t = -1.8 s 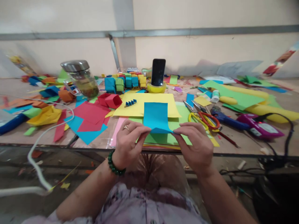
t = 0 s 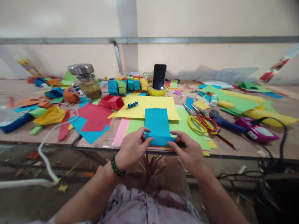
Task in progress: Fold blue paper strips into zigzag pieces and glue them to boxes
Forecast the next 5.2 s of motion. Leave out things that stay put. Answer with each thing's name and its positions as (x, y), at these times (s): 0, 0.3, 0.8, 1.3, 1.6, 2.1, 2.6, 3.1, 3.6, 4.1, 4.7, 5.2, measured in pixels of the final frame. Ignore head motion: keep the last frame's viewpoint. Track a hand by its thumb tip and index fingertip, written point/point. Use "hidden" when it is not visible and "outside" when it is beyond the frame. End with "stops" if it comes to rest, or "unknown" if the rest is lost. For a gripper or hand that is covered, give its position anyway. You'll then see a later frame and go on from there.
left hand: (152, 138)/(150, 134) (150, 138)/(151, 130) (147, 143)/(151, 146) (147, 143)/(148, 145) (149, 140)/(148, 144) (149, 134)/(147, 136) (148, 133)/(150, 127) (146, 148)/(148, 150) (151, 137)/(149, 139) (150, 133)/(147, 134) (148, 134)/(148, 125) (148, 135)/(149, 124)
right hand: (169, 142)/(170, 133) (170, 139)/(170, 133) (173, 146)/(168, 147) (169, 146)/(166, 146) (170, 144)/(169, 147) (166, 136)/(168, 132) (168, 137)/(170, 125) (170, 148)/(167, 147) (169, 139)/(171, 141) (166, 137)/(170, 133) stops

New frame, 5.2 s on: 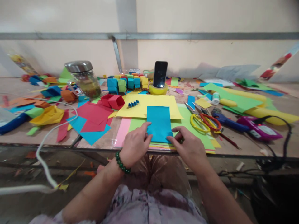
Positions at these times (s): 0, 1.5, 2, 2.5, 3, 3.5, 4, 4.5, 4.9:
left hand: (151, 135)/(151, 124) (151, 133)/(150, 122) (154, 136)/(155, 133) (157, 154)/(160, 144) (157, 146)/(154, 142) (157, 139)/(158, 140) (154, 134)/(149, 138) (152, 135)/(148, 139) (152, 136)/(152, 135)
right hand: (169, 136)/(172, 133) (170, 137)/(172, 130) (170, 138)/(171, 130) (172, 151)/(162, 146) (167, 145)/(169, 141) (166, 143)/(164, 137) (170, 137)/(173, 143) (170, 139)/(175, 144) (172, 140)/(172, 136)

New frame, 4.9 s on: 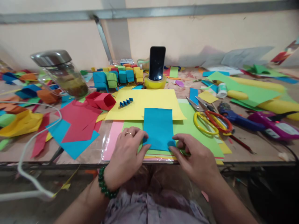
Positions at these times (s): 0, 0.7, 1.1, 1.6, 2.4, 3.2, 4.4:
left hand: (148, 143)/(148, 141) (150, 165)/(153, 148) (152, 170)/(155, 148) (151, 166)/(154, 148) (153, 162)/(157, 157) (151, 150)/(156, 142) (151, 150)/(152, 143)
right hand: (172, 147)/(172, 141) (189, 158)/(173, 151) (190, 156)/(176, 153) (187, 152)/(179, 149) (174, 153)/(174, 143) (172, 155)/(178, 132) (176, 149)/(175, 148)

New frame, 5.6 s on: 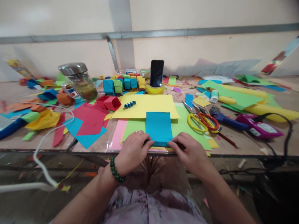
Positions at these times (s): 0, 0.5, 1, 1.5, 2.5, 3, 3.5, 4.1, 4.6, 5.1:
blue rectangular paper sheet: (159, 129) (159, 129) (158, 129) (159, 128) (172, 134) (165, 155) (162, 155) (165, 161) (168, 162) (158, 128)
left hand: (154, 141)/(150, 146) (153, 142)/(151, 139) (149, 144)/(161, 144) (166, 174)/(162, 143) (166, 161)/(166, 147) (139, 154)/(149, 154) (139, 147)/(149, 146) (146, 153)/(150, 148) (149, 144)/(150, 136) (142, 137)/(149, 124)
right hand: (170, 142)/(171, 147) (170, 143)/(173, 145) (173, 144)/(166, 144) (172, 150)/(163, 145) (180, 163)/(168, 158) (199, 154)/(191, 140) (183, 166)/(167, 142) (180, 156)/(164, 145) (172, 153)/(167, 152) (181, 154)/(174, 143)

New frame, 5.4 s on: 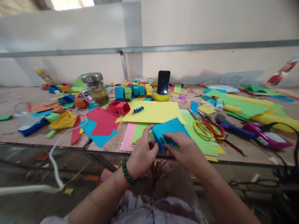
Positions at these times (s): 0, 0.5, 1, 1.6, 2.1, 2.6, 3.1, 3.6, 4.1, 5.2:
blue rectangular paper sheet: (170, 132) (154, 124) (158, 142) (159, 142) (168, 145) (158, 142) (162, 130) (164, 136) (168, 132) (167, 129)
left hand: (155, 144)/(155, 129) (158, 146)/(147, 120) (159, 152)/(164, 144) (152, 158)/(165, 147) (155, 156)/(164, 150) (154, 158)/(162, 153) (152, 145)/(159, 141) (150, 149)/(159, 147) (161, 141)/(154, 145) (159, 138)/(153, 143)
right hand: (163, 145)/(162, 135) (178, 143)/(170, 140) (175, 152)/(166, 147) (177, 156)/(166, 149) (187, 163)/(177, 160) (179, 155)/(166, 150) (187, 138)/(184, 136) (180, 150)/(173, 147) (176, 143)/(179, 143) (177, 140)/(179, 134)

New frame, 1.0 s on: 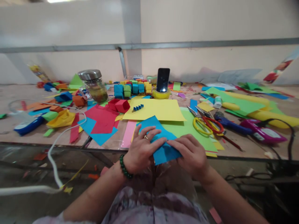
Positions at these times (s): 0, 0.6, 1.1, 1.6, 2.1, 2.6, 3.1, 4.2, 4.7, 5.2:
blue rectangular paper sheet: (159, 139) (159, 139) (169, 142) (159, 139) (163, 127) (165, 133) (168, 129) (167, 126) stops
left hand: (160, 149)/(165, 141) (153, 155)/(165, 144) (157, 153)/(165, 146) (155, 155)/(163, 150) (153, 142)/(160, 138) (151, 146)/(160, 145) (161, 138)/(154, 142) (160, 135)/(153, 140) (160, 134)/(154, 139) (159, 136)/(153, 138)
right hand: (176, 149)/(167, 144) (178, 152)/(167, 145) (188, 159)/(178, 156) (179, 152)/(166, 147) (187, 134)/(184, 133) (180, 146)/(174, 144) (176, 140)/(179, 140) (177, 137)/(179, 131) (175, 138)/(178, 131) (176, 138)/(179, 128)

